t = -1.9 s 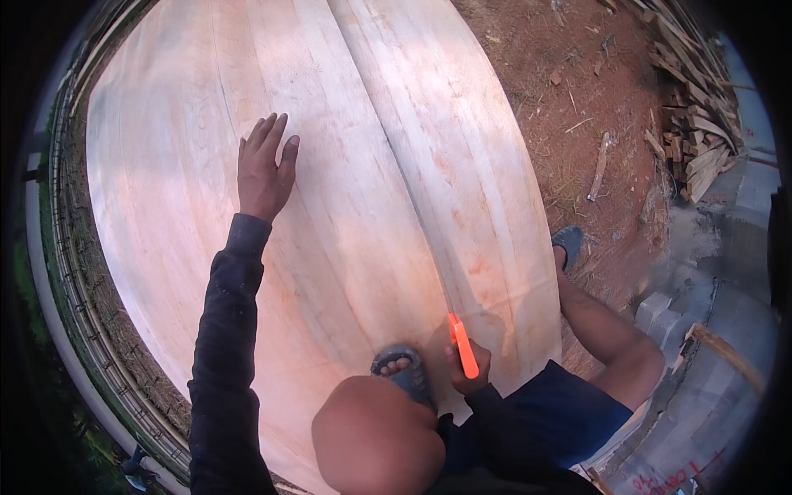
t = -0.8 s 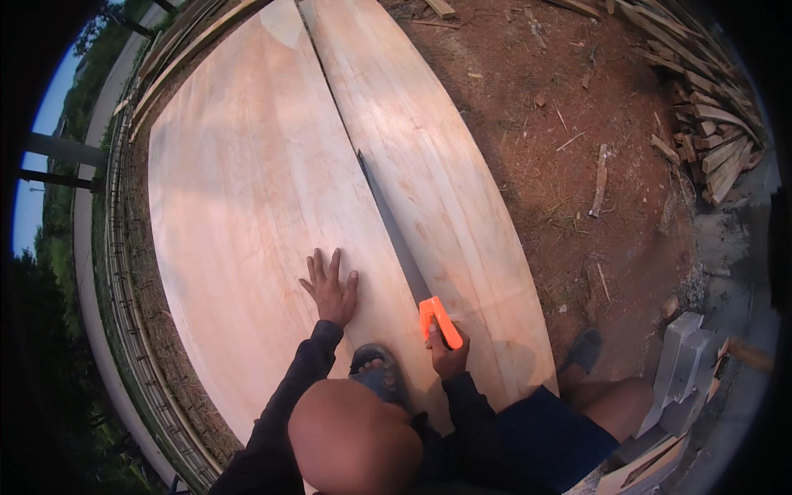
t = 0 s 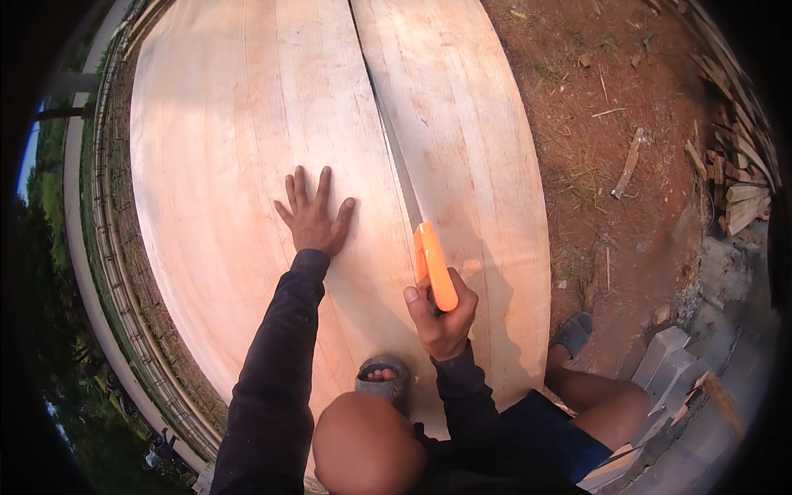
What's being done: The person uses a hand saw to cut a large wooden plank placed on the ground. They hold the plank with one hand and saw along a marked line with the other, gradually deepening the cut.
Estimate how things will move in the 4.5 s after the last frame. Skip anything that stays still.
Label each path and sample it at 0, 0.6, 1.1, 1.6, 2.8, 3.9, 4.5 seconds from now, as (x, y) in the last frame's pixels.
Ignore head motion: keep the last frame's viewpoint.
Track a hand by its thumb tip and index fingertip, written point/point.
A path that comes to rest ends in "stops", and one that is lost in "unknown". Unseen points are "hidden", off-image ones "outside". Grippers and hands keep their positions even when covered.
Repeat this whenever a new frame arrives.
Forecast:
hand saw with orange handle: (417, 218) (416, 332) (400, 219) (389, 138) (390, 129) (397, 166) (397, 156)
right hand: (413, 279)/(424, 289) (411, 388)/(415, 401) (400, 272)/(407, 287) (386, 182)/(397, 199) (390, 163)/(400, 181) (399, 207)/(407, 224) (399, 190)/(407, 209)

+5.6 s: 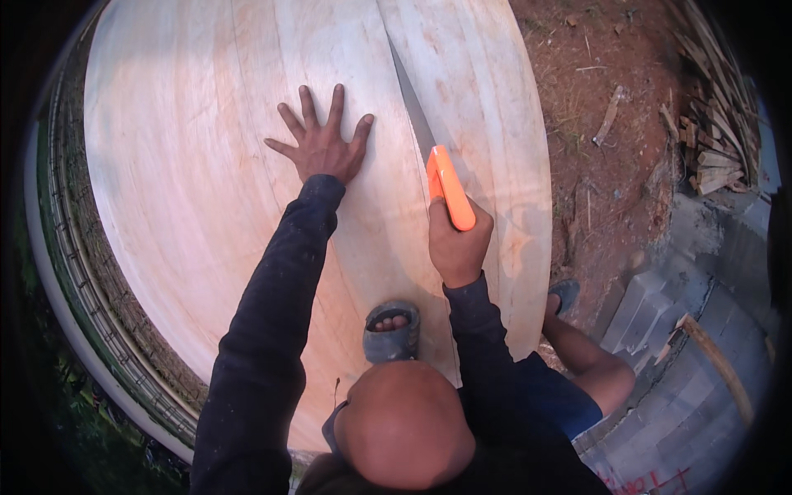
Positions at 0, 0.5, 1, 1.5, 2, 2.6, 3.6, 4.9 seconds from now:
hand saw with orange handle: (431, 151) (449, 246) (452, 264) (433, 194) (422, 93) (428, 137) (430, 109) (433, 153)
right hand: (438, 199)/(439, 209) (456, 304)/(455, 309) (451, 317)/(453, 320) (432, 246)/(437, 256) (428, 145)/(433, 162) (433, 189)/(439, 204) (431, 152)/(439, 170) (435, 202)/(440, 218)

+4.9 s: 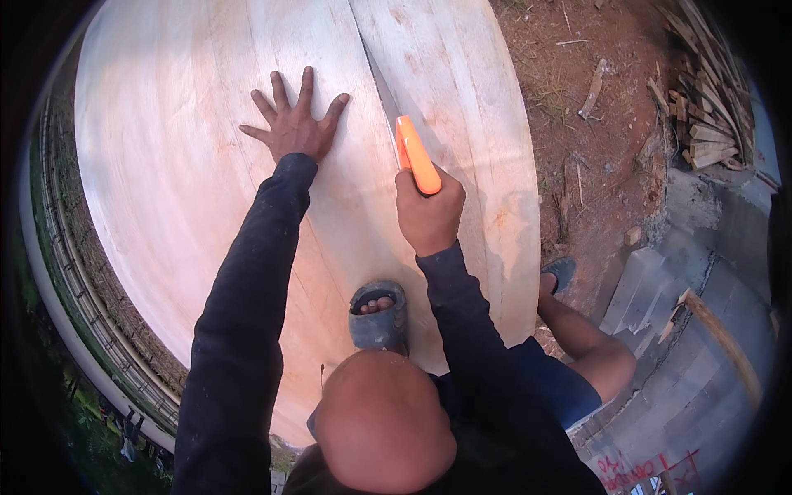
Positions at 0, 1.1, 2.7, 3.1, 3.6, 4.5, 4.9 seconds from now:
hand saw with orange handle: (401, 124) (391, 89) (397, 104) (429, 240) (440, 277) (398, 110) (413, 176)
right hand: (407, 173)/(413, 189) (388, 130)/(394, 144) (397, 143)/(403, 154) (432, 285)/(433, 290) (445, 324)/(446, 327) (403, 174)/(411, 190) (419, 233)/(422, 245)

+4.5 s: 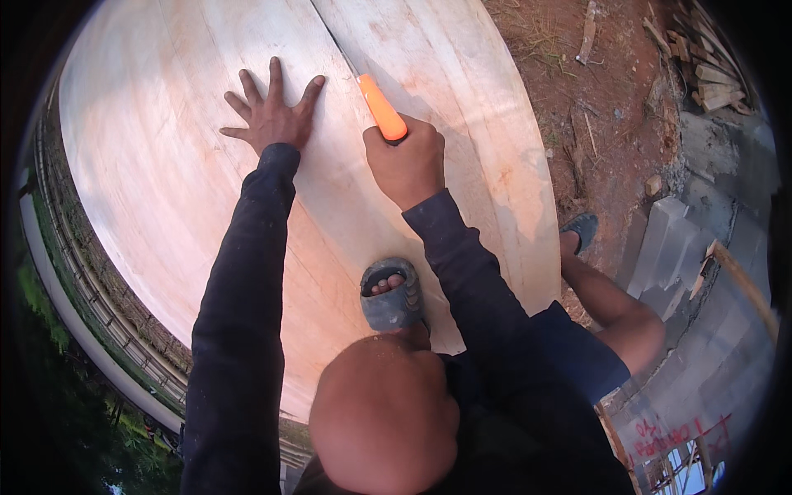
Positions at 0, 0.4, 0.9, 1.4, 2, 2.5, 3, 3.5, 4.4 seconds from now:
hand saw with orange handle: (366, 83) (393, 147) (423, 226) (442, 259) (438, 250) (434, 250) (411, 207) (388, 160) (401, 165)
right hand: (384, 148)/(397, 163) (409, 206)/(416, 219) (431, 278)/(435, 281) (455, 314)/(453, 314) (450, 308)/(453, 313) (444, 299)/(444, 300) (420, 263)/(425, 268) (402, 216)/(411, 227) (419, 231)/(423, 238)

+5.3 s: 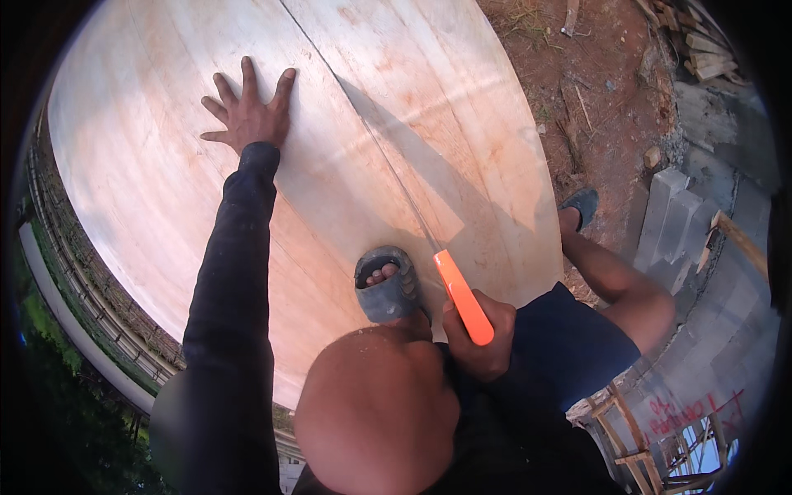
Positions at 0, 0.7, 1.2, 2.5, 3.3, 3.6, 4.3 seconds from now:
hand saw with orange handle: (429, 236) (438, 256) (441, 259) (399, 164) (408, 192) (403, 192) (375, 119)
right hand: (442, 295)/(446, 294) (449, 306)/(451, 308) (455, 309)/(456, 312) (419, 226)/(428, 236) (425, 247)/(430, 255) (426, 249)/(433, 255) (397, 179)/(406, 193)

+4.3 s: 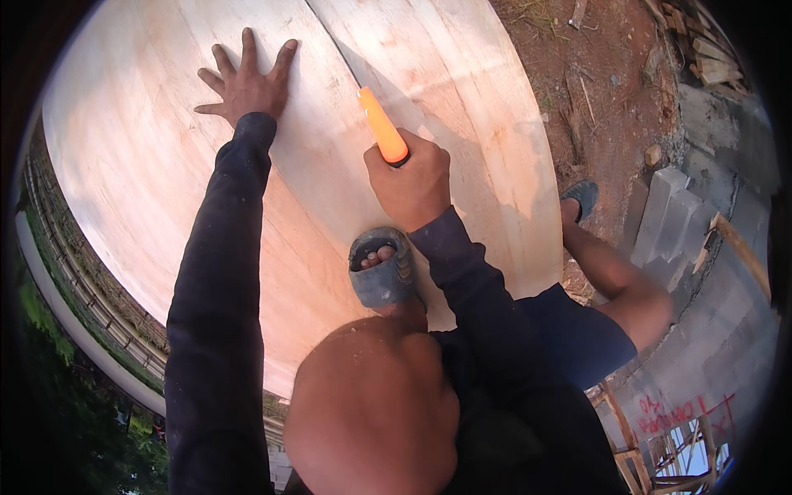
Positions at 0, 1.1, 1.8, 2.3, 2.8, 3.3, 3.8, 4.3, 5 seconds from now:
hand saw with orange handle: (366, 97) (377, 110) (381, 147) (372, 108) (388, 139) (408, 192) (437, 267) (446, 282) (434, 229)
right hand: (388, 159)/(398, 173) (398, 186)/(408, 198) (405, 209)/(413, 216) (388, 174)/(400, 178) (409, 212)/(419, 222) (426, 259)/(436, 259) (447, 329)/(460, 330) (453, 349)/(466, 347) (449, 284)/(455, 290)

